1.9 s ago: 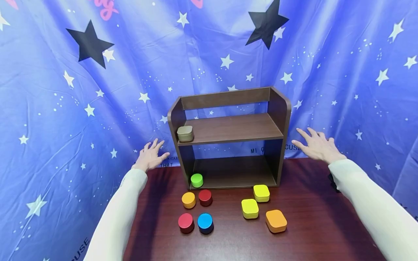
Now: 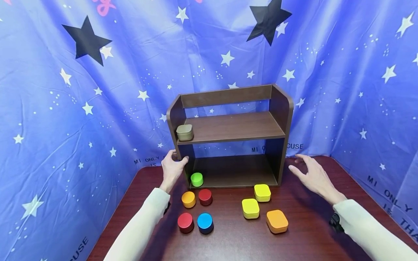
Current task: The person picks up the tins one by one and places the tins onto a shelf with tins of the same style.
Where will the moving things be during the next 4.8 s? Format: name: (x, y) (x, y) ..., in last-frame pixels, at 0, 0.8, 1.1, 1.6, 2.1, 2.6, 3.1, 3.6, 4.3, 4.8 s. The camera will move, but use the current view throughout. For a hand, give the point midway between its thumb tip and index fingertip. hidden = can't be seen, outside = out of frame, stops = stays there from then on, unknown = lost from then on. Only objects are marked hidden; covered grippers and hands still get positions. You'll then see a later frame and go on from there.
yellow square tin: (263, 193) (263, 193) (263, 193) (263, 193) (263, 193) (262, 192) (262, 192) (260, 189) (249, 179) (240, 172)
right hand: (297, 162) (279, 182) (274, 186) (269, 189) (267, 193) (266, 194) (266, 195) (264, 191) (252, 180) (243, 173)

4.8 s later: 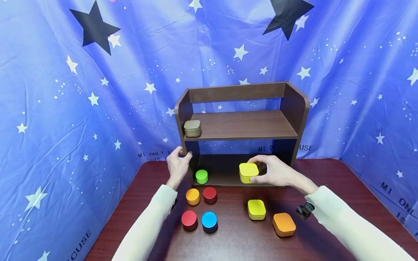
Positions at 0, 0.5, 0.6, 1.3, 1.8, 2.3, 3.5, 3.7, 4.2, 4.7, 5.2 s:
yellow square tin: (249, 173) (242, 163) (240, 161) (231, 146) (226, 137) (220, 130) (216, 128) stops
right hand: (253, 174) (246, 164) (244, 162) (235, 145) (230, 137) (224, 129) (220, 128) (220, 128) (220, 128) (226, 124) (237, 126)

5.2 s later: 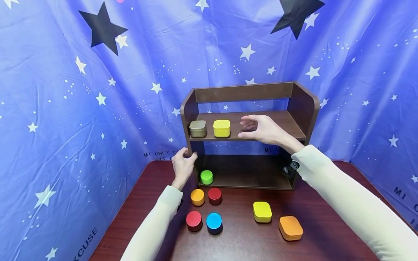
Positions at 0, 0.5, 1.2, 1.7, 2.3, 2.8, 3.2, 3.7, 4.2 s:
right hand: (243, 127) (250, 134) (262, 153) (266, 166) (269, 180) (269, 192) (269, 199) (267, 204) (265, 207)

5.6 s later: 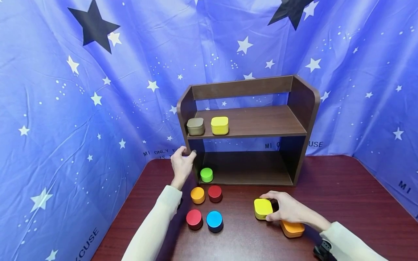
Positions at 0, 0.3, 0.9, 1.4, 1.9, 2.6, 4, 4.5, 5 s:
yellow square tin: (263, 209) (263, 209) (264, 209) (263, 207) (263, 204) (263, 196) (258, 179) (255, 173) (253, 167)
right hand: (266, 211) (266, 211) (266, 211) (265, 209) (266, 206) (265, 196) (261, 180) (257, 174) (256, 167)

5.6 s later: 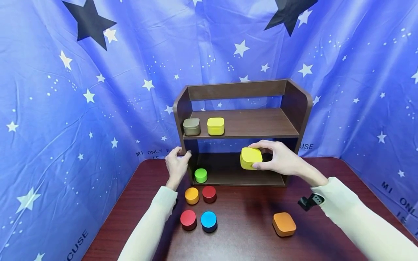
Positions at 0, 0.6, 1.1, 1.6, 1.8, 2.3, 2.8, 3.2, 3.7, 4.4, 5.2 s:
yellow square tin: (251, 158) (251, 147) (251, 138) (249, 133) (249, 130) (246, 128) (243, 127) stops
right hand: (254, 158) (254, 146) (254, 138) (253, 131) (251, 129) (248, 126) (245, 125) (244, 124) (245, 124) (250, 122) (266, 131)

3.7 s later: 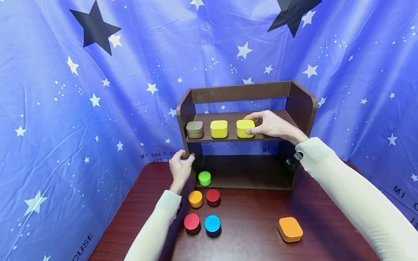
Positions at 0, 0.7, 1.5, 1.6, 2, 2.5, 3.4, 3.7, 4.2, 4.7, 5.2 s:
right hand: (248, 127) (254, 124) (270, 133) (271, 135) (277, 146) (285, 161) (291, 187) (293, 198) (295, 216) (295, 225) (294, 227)

